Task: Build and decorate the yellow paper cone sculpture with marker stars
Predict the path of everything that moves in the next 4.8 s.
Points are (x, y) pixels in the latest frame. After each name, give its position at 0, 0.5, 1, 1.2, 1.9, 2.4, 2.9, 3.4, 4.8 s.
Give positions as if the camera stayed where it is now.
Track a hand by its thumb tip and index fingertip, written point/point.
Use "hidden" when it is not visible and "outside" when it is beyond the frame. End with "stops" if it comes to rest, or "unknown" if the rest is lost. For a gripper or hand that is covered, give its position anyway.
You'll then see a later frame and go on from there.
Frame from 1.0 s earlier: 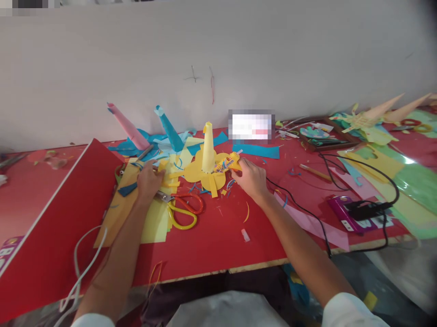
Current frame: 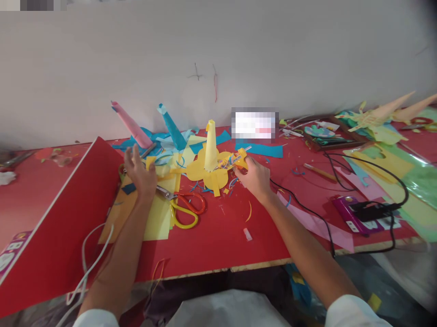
yellow hot glue gun: (237, 160) (246, 156) (255, 152) (254, 153) (246, 156) (231, 165) stops
right hand: (237, 167)/(242, 163) (242, 162)/(249, 161) (250, 157)/(256, 157) (249, 159)/(255, 157) (241, 163)/(247, 161) (239, 171)/(237, 164) (241, 172)/(234, 163) (242, 171)/(235, 163) (241, 170)/(240, 165)

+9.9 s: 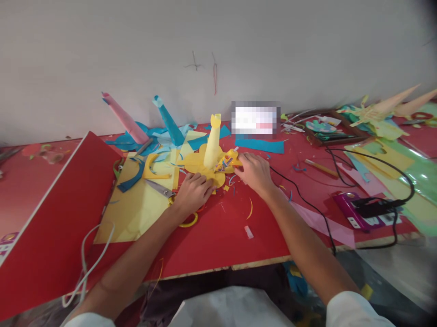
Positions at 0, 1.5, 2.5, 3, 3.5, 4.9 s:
yellow hot glue gun: (230, 160) (227, 160) (259, 147) stops
left hand: (214, 186)/(212, 185) (214, 186)/(211, 185) (215, 142)/(210, 128) (211, 137)/(208, 119) (209, 139)/(204, 113) (210, 140)/(210, 125)
right hand: (235, 167)/(236, 160) (235, 167)/(233, 159) (251, 152)/(261, 148) (249, 151)/(258, 151) stops

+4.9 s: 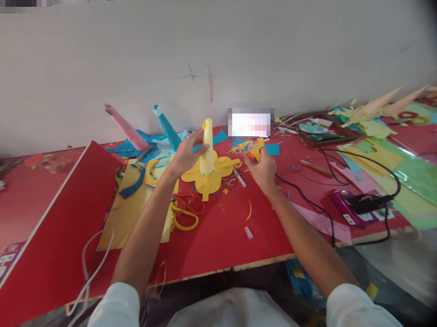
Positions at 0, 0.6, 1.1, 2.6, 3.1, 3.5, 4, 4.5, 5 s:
yellow paper cone sculpture: (208, 157) (211, 157) (212, 154) (212, 154) (211, 158) (211, 159) (210, 156) (196, 147) (208, 157)
yellow hot glue gun: (255, 150) (254, 150) (255, 150) (255, 150) (235, 161) (233, 163) (239, 156) (250, 153) (252, 158)
left hand: (208, 145)/(207, 131) (212, 149)/(211, 133) (211, 146)/(212, 132) (212, 144)/(208, 119) (213, 148)/(211, 135) (214, 149)/(212, 138) (212, 148)/(209, 135) (199, 130)/(190, 131) (214, 145)/(206, 139)
right hand: (245, 155)/(254, 154) (245, 155)/(254, 154) (245, 155)/(254, 154) (247, 155)/(255, 153) (240, 168)/(239, 163) (241, 168)/(237, 164) (236, 165)/(244, 159) (254, 151)/(255, 158) (258, 151)/(261, 162)

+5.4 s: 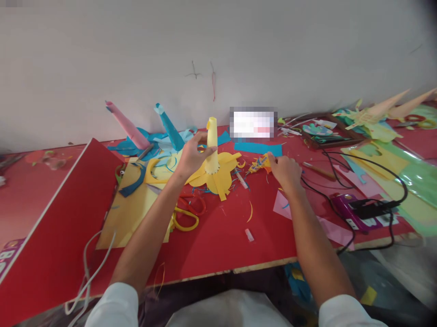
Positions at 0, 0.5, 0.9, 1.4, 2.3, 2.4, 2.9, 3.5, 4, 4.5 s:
pale pink marker: (242, 180) (242, 180) (239, 175) (236, 169) (245, 169) (245, 169) (242, 171) (226, 163) (211, 173) (203, 176)
left hand: (216, 147)/(212, 140) (213, 148)/(209, 133) (213, 150)/(210, 136) (198, 132)/(194, 122) (155, 163)/(154, 164) (156, 164)/(155, 164) (170, 167)/(171, 166) (211, 181)/(214, 183) (213, 181)/(214, 187) (207, 178)/(206, 186)
right hand: (270, 155)/(274, 165) (258, 156)/(257, 162) (236, 174)/(235, 172) (240, 181)/(236, 174) (242, 181)/(238, 175) (243, 180)/(239, 174) (242, 186)/(236, 180) (225, 184)/(220, 181) (217, 194)/(209, 190) (252, 165)/(249, 165)

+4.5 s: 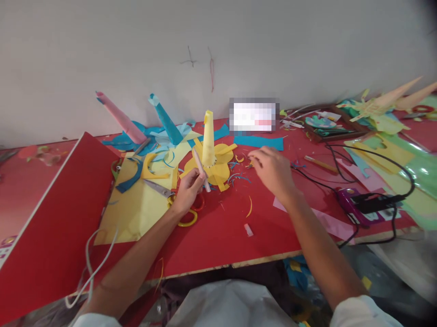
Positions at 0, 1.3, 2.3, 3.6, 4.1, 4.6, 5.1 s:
pale pink marker: (201, 170) (236, 146) (230, 162) (230, 160) (231, 159) (230, 160) (234, 161)
left hand: (205, 173)/(204, 181) (217, 159)/(204, 134) (202, 178)/(210, 173) stops
right hand: (252, 159)/(249, 158) (226, 151)/(225, 156) (217, 165)/(220, 165) (219, 169)/(221, 168) (219, 168)/(222, 167) (218, 168)/(221, 167) (220, 161)/(219, 161)

